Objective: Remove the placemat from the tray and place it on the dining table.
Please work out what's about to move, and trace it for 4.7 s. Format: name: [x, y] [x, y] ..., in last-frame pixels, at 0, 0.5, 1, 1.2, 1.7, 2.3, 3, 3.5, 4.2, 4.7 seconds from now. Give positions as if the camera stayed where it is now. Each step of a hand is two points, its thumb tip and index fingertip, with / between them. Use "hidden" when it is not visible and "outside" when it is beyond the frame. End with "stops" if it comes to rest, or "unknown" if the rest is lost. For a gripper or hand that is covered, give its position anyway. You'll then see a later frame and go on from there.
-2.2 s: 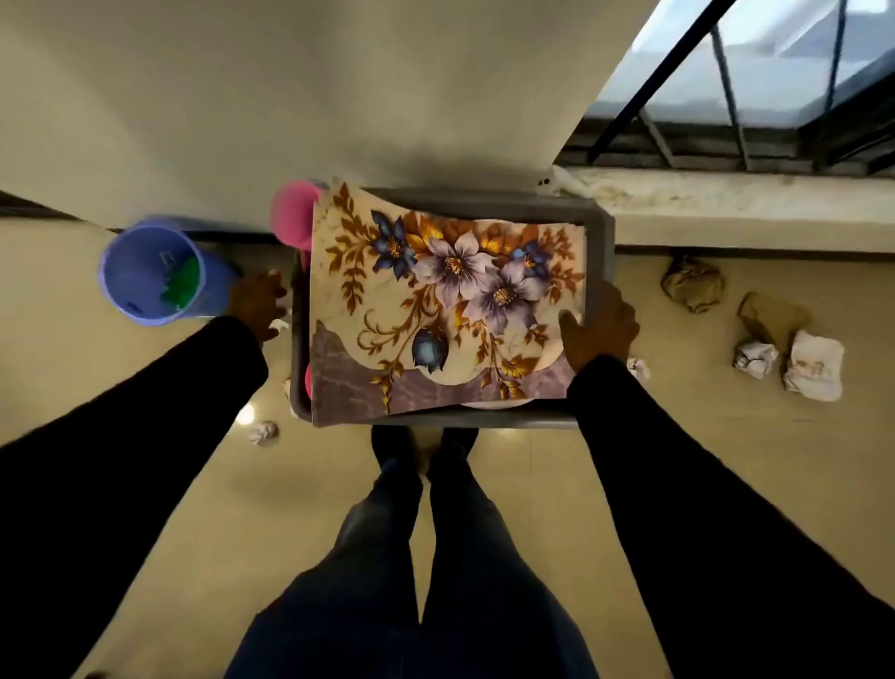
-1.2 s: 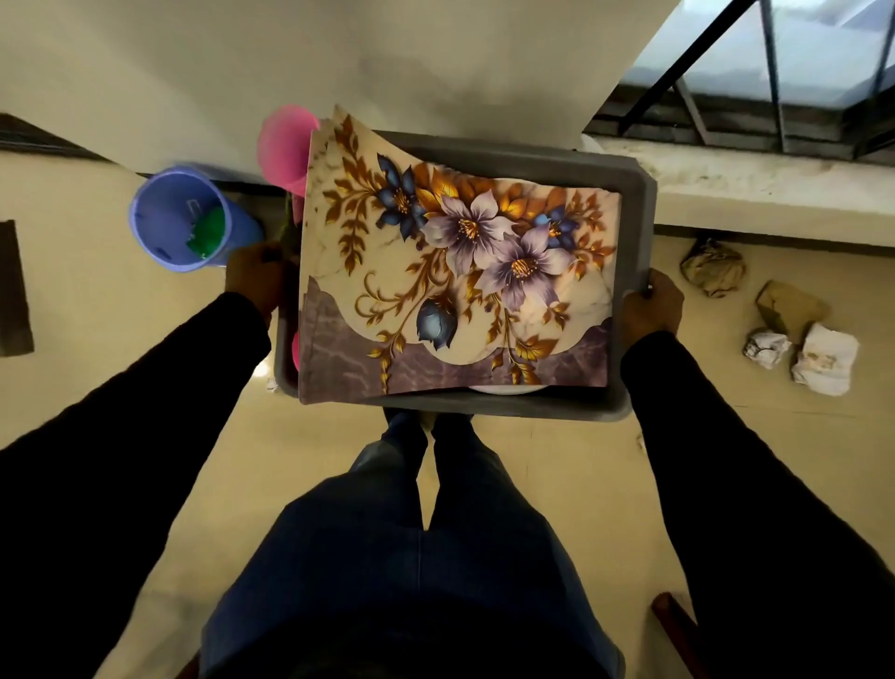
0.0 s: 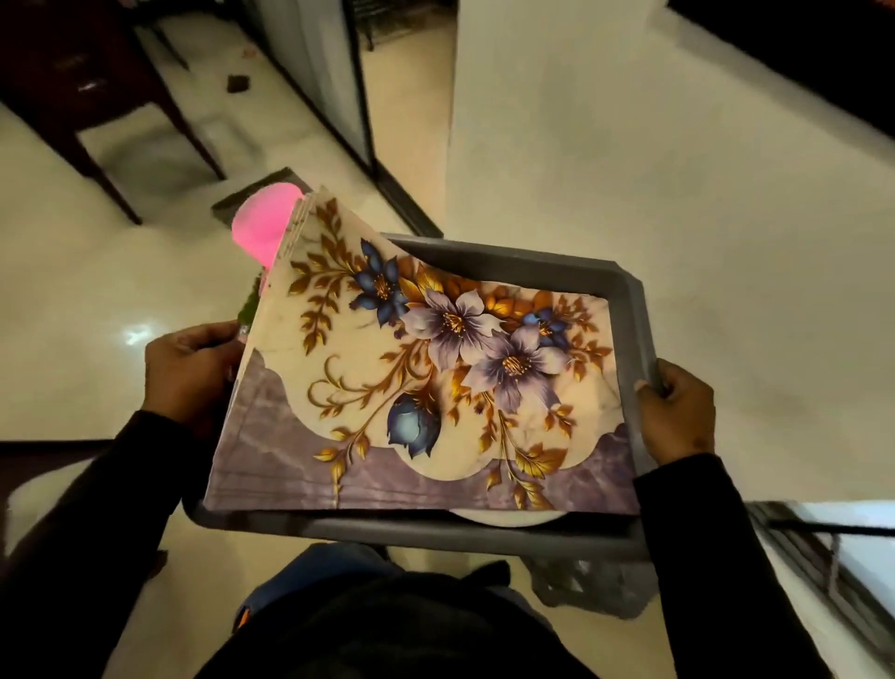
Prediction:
grey plastic tray with dishes: [431, 395] [173, 392] outside outside outside outside outside outside outside outside
stack of floral placemats: [427, 385] [164, 383] outside outside outside outside outside outside outside outside
left hand: [265, 341]/[257, 328] outside outside outside outside outside outside outside outside outside
right hand: [639, 380]/[635, 379] [356, 287]/[362, 286] [97, 236]/[108, 232] outside outside outside outside outside outside outside

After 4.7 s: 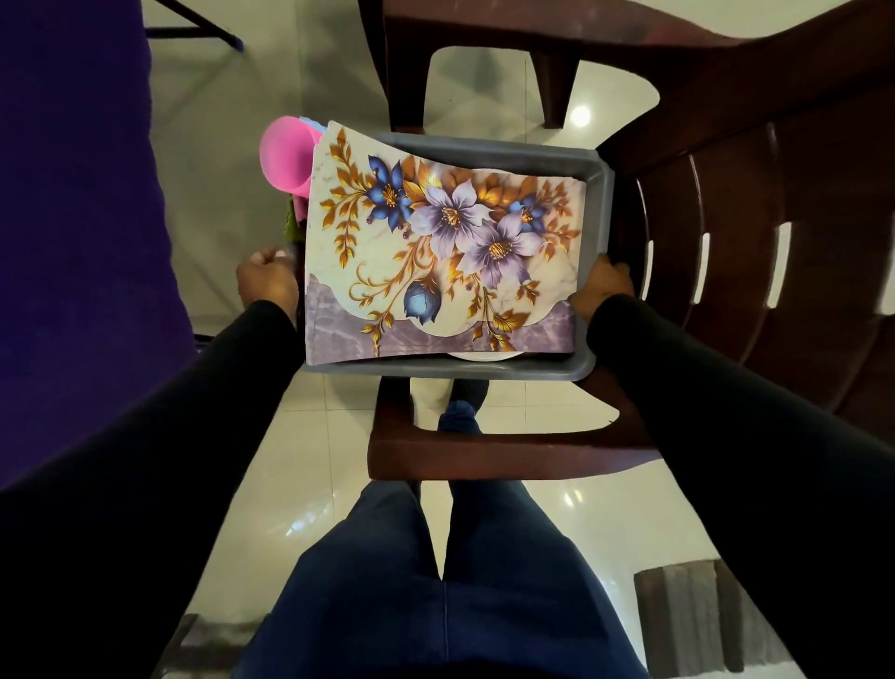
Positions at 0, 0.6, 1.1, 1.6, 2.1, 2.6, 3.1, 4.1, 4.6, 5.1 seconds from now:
stack of floral placemats: [443, 255] [450, 253] [475, 265] [477, 254] [483, 195] [288, 233] outside outside outside outside
left hand: [281, 250]/[290, 253] [339, 255]/[333, 258] [398, 293]/[403, 260] [389, 265]/[404, 211] [351, 207]/[370, 136] outside outside outside outside outside
right hand: [569, 298]/[596, 268] [463, 338]/[474, 297] [470, 338]/[482, 305] [483, 352]/[494, 323] [570, 282]/[589, 268] [581, 212]/[588, 200] [240, 213]/[236, 159] outside outside outside

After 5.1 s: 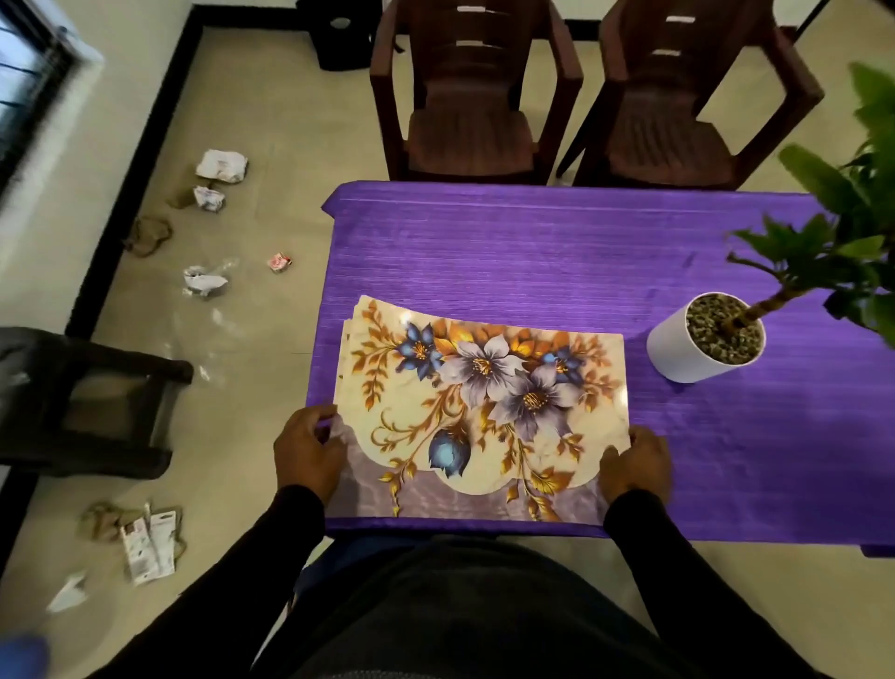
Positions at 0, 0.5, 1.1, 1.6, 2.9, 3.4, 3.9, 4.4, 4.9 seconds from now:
stack of floral placemats: [480, 417] [488, 419] [496, 419] [497, 414] [485, 400] [486, 401] [482, 397] [484, 404] [480, 408]
left hand: [343, 431]/[332, 413] [338, 405]/[350, 399] [350, 392]/[352, 405] [348, 398]/[344, 404] [343, 391]/[339, 398] [337, 390]/[332, 403] [356, 391]/[338, 403] [353, 398]/[339, 409] [349, 400]/[339, 404]
right hand: [612, 446]/[627, 436] [613, 452]/[621, 446] [626, 449]/[638, 445] [628, 446]/[638, 442] [621, 420]/[635, 414] [625, 423]/[638, 416] [613, 424]/[621, 422] [611, 435]/[623, 436] [616, 442]/[620, 443]

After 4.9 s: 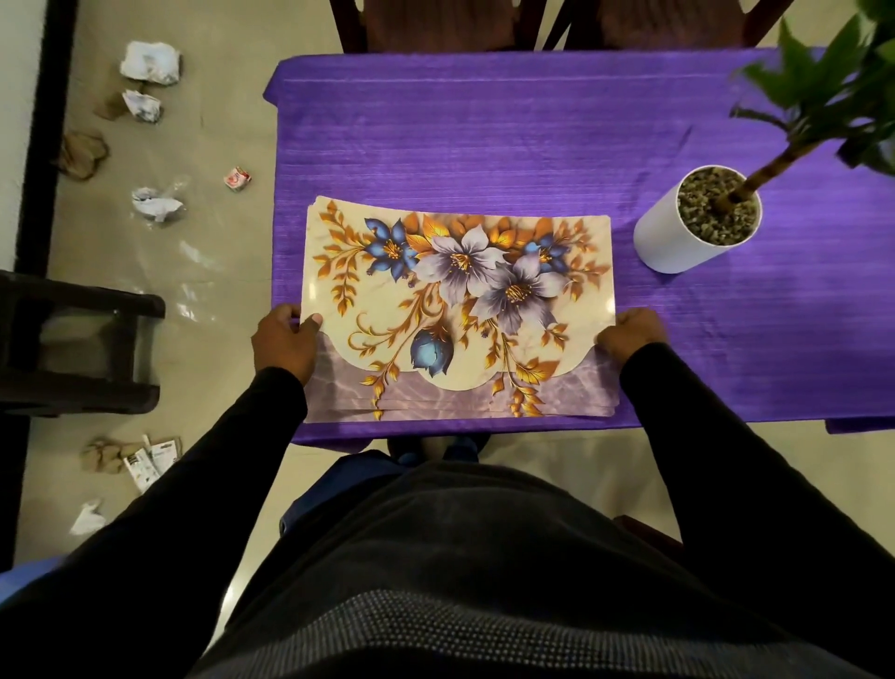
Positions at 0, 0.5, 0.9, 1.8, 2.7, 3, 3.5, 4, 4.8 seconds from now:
stack of floral placemats: [459, 312] [464, 332] [497, 386] [703, 397] [863, 341] [861, 327] [872, 328] [872, 331] [880, 324]
left hand: [317, 311]/[308, 317] [312, 341]/[312, 323] [346, 396]/[344, 383] [566, 439]/[556, 398] [719, 340]/[715, 321] [733, 346]/[709, 311] [754, 343]/[725, 330] [748, 335]/[725, 325] [750, 334]/[724, 330]
right hand: [599, 338]/[604, 340] [616, 363]/[614, 370] [657, 412]/[660, 400] [844, 445]/[854, 432] outside outside outside outside outside

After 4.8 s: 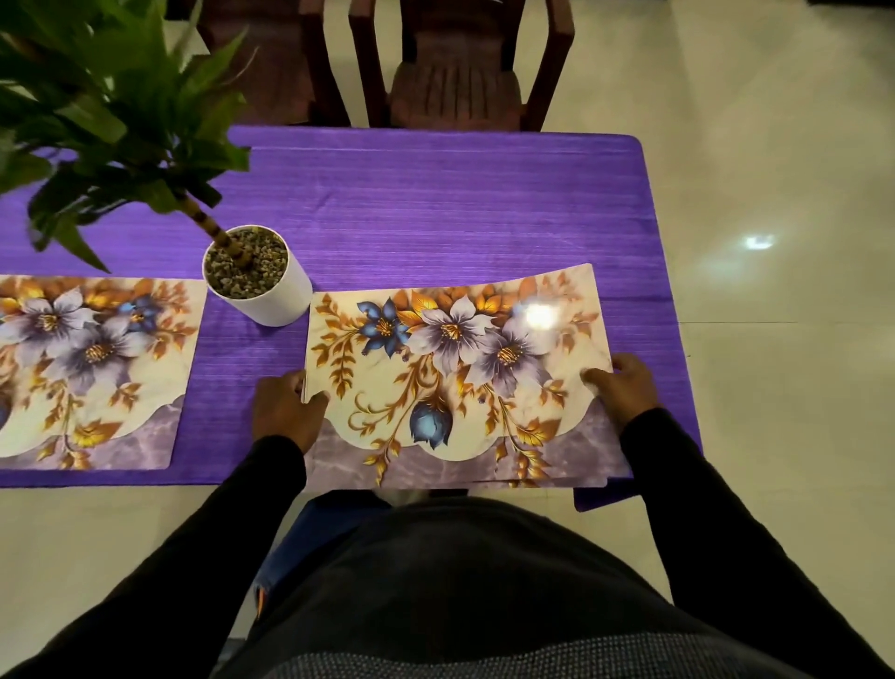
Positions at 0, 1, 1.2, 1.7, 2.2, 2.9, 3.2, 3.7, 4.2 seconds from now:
stack of floral placemats: [461, 381] [559, 199] [552, 211] [502, 270] [505, 271] [508, 272] [505, 288] [487, 288] [518, 305]
left hand: [330, 387]/[317, 382] [366, 383]/[356, 369] [393, 524]/[409, 455] [410, 466]/[405, 443] [414, 455]/[409, 423] [416, 451]/[407, 419] [359, 373]/[374, 367] [308, 313]/[334, 305] [399, 321]/[396, 345]
right hand: [585, 373]/[592, 366] [700, 289]/[700, 263] [678, 307]/[677, 282] [631, 329]/[630, 309] [636, 329]/[636, 311] [636, 329]/[635, 310] [639, 334]/[637, 314] [639, 323]/[639, 305] [648, 308]/[652, 288]

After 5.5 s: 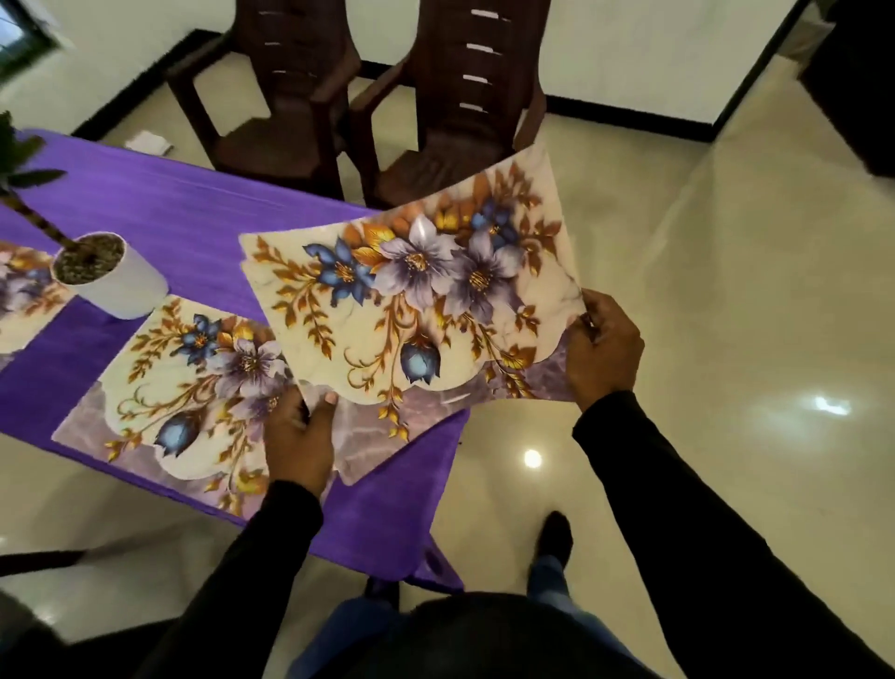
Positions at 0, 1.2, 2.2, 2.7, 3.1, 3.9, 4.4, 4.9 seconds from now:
stack of floral placemats: [427, 315] [601, 187] [442, 139] [415, 231] [384, 252] [354, 256] stops
left hand: [331, 394]/[332, 395] [526, 243]/[529, 262] [466, 226]/[472, 230] [497, 297]/[497, 302] [487, 285]/[489, 292] [470, 275]/[467, 287] [473, 276]/[469, 294] [471, 281]/[475, 298]
right hand: [581, 319]/[575, 295] [692, 143]/[685, 126] [442, 61]/[428, 53] [343, 150]/[328, 155] [295, 199]/[280, 208] [265, 229]/[252, 229] stops

